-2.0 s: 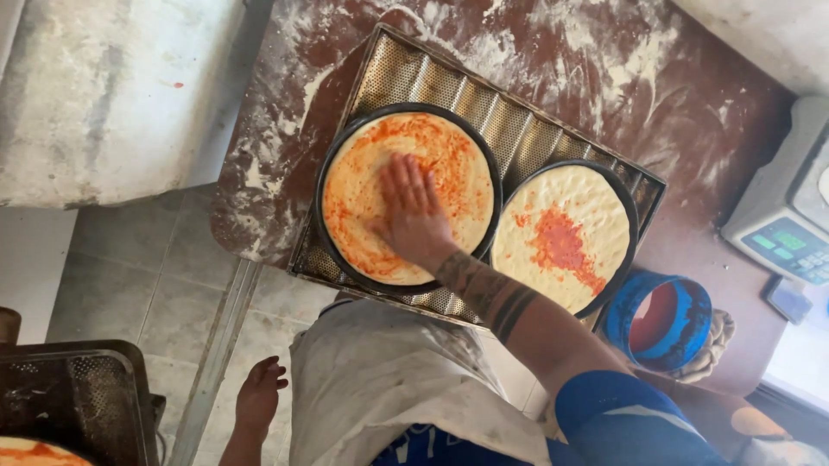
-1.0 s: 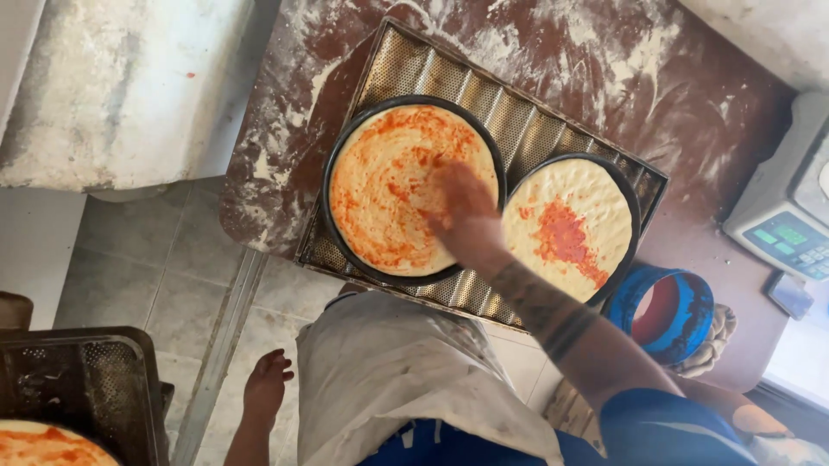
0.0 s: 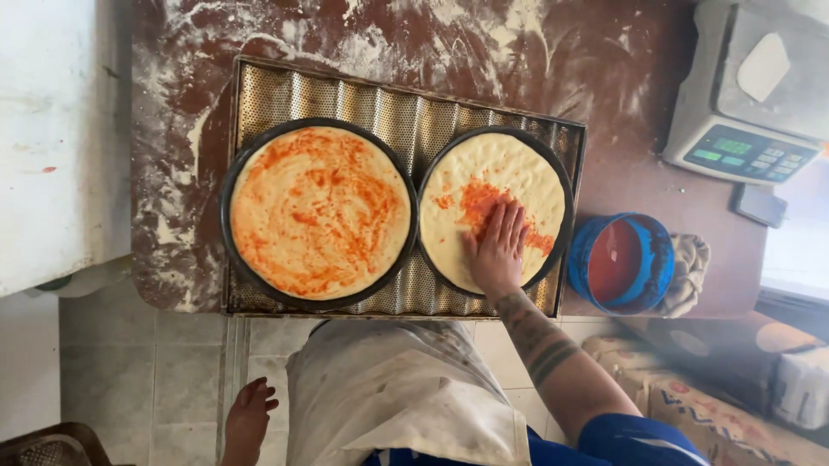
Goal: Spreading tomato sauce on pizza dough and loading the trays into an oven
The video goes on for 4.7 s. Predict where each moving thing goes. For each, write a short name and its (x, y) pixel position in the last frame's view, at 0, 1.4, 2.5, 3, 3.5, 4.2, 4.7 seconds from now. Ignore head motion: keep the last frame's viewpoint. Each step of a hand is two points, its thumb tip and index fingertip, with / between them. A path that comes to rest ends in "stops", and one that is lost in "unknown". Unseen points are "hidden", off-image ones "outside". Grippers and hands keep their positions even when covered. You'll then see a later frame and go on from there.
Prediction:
left hand: (262, 383)/(268, 379) (364, 432)/(360, 423) (328, 417)/(326, 410) (295, 388)/(294, 386) (272, 373)/(269, 378) (264, 366)/(261, 370) (267, 353)/(266, 357)
right hand: (465, 231)/(503, 202) (457, 258)/(437, 211) (450, 256)/(457, 202) (474, 236)/(507, 198) (502, 227)/(543, 210) (467, 259)/(507, 239) (490, 263)/(529, 246)

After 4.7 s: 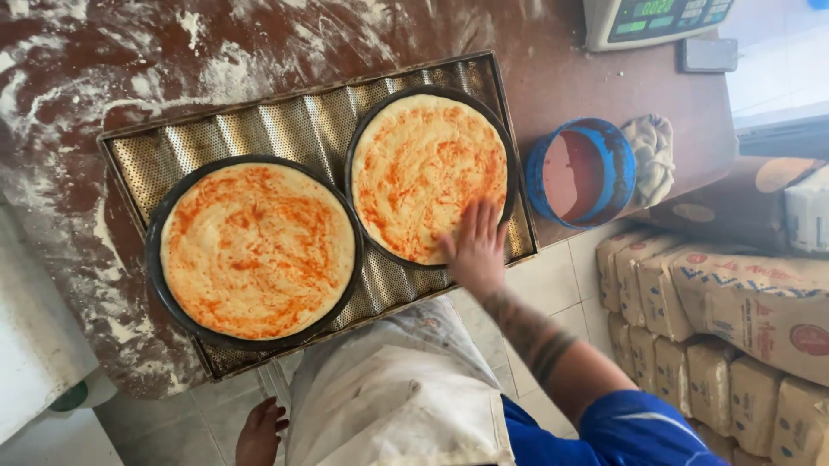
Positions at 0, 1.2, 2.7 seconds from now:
left hand: (271, 397)/(275, 399) (277, 398)/(282, 398) (342, 367)/(339, 364)
right hand: (440, 231)/(474, 199) (435, 220)/(469, 181) (637, 143)/(622, 157)

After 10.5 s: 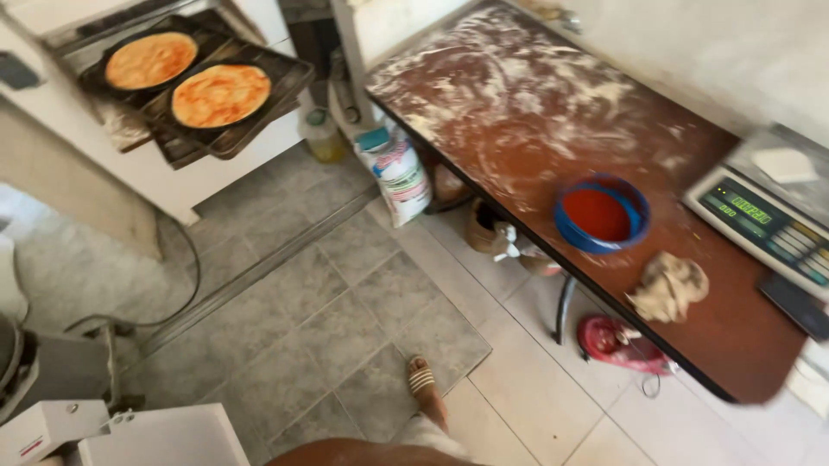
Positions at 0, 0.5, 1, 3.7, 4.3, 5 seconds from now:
dark baking tray with two sauced pizzas: (194, 85) (194, 85) (194, 85) outside outside outside

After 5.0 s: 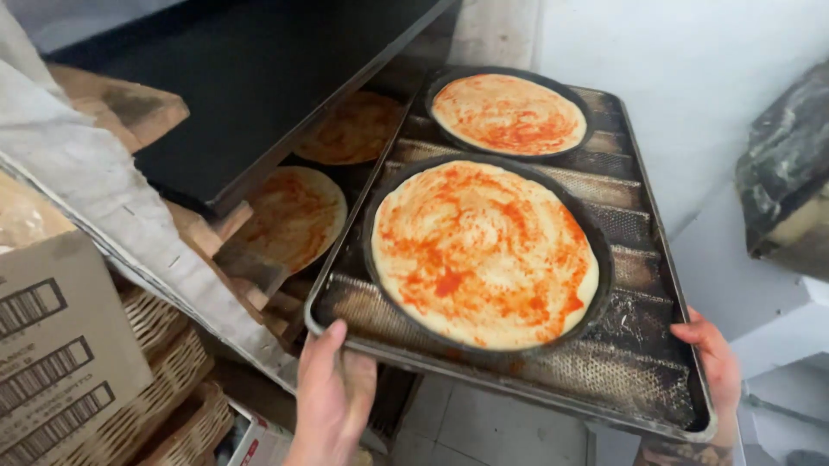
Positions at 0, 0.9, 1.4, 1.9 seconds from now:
dark baking tray with two sauced pizzas: (505, 233) (429, 205) (383, 168) hidden
left hand: (350, 330)/(350, 304) (360, 410)/(398, 391) unknown
right hand: (674, 333)/(647, 305) (502, 301)/(526, 241) (376, 242)/(413, 215) (418, 322)/(403, 337)

